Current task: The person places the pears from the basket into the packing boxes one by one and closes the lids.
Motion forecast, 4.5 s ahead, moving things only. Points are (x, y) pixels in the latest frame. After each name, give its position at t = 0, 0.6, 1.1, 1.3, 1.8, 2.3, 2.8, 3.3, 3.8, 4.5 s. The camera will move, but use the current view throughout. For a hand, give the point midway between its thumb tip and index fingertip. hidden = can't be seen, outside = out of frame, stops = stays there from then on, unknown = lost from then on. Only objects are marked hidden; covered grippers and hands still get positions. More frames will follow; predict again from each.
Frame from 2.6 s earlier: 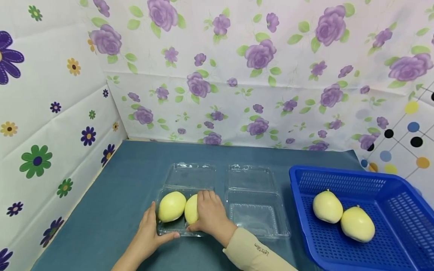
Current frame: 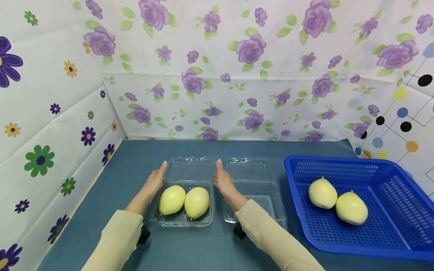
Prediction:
clear plastic clamshell box: (187, 193) (187, 187) (186, 182) (186, 182) (185, 183) (185, 185) (184, 190) (184, 193) (183, 198) (183, 197)
left hand: (166, 171) (162, 159) (159, 155) (158, 155) (156, 156) (155, 158) (153, 162) (153, 166) (149, 178) (150, 193)
right hand: (216, 163) (215, 159) (217, 156) (216, 156) (215, 155) (213, 158) (211, 166) (209, 170) (210, 177) (210, 187)

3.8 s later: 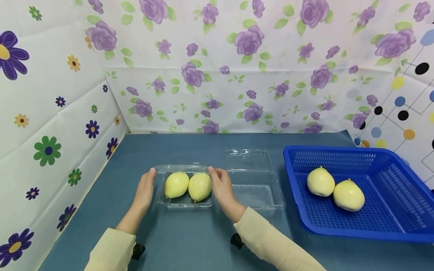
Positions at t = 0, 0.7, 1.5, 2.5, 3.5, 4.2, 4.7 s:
left hand: (152, 168) (153, 183) (157, 196) (159, 199) (160, 200) (160, 199) (156, 196)
right hand: (210, 167) (211, 176) (212, 185) (207, 200) (204, 199) (204, 197) (199, 202)

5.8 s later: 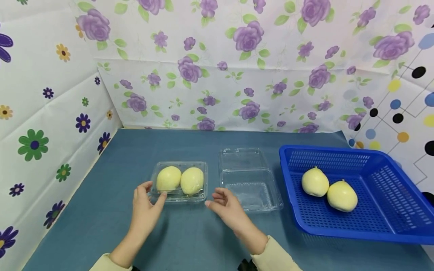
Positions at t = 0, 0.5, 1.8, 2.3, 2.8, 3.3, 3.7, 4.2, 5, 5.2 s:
left hand: (158, 185) (181, 183) (219, 189) (224, 193) stops
right hand: (209, 193) (227, 186) (260, 189) (262, 195) (257, 193) unknown

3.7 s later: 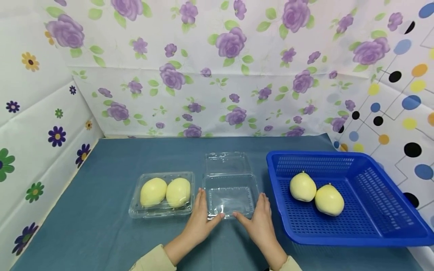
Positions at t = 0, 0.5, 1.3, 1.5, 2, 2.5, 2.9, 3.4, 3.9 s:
right hand: (245, 201) (246, 199) (255, 186) (259, 183) (273, 180) (290, 180) (304, 183) (316, 185) (318, 192)

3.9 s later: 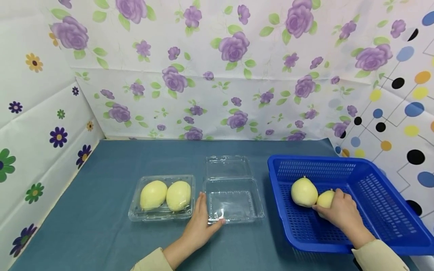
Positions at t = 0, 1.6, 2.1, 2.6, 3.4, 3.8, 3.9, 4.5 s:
pale yellow pear: (330, 206) (332, 209) (332, 210) (329, 208) (322, 203) (316, 204) (314, 204) (305, 205)
right hand: (320, 197) (326, 206) (326, 207) unknown

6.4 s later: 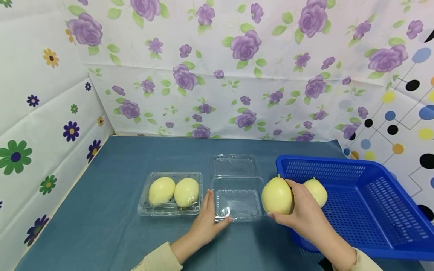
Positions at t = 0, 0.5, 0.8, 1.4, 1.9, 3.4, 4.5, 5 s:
pale yellow pear: (278, 197) (265, 198) (256, 198) (238, 194) (230, 194) (226, 198) stops
right hand: (272, 194) (258, 195) (251, 195) (235, 191) (227, 193) (225, 194) (245, 182) (269, 167)

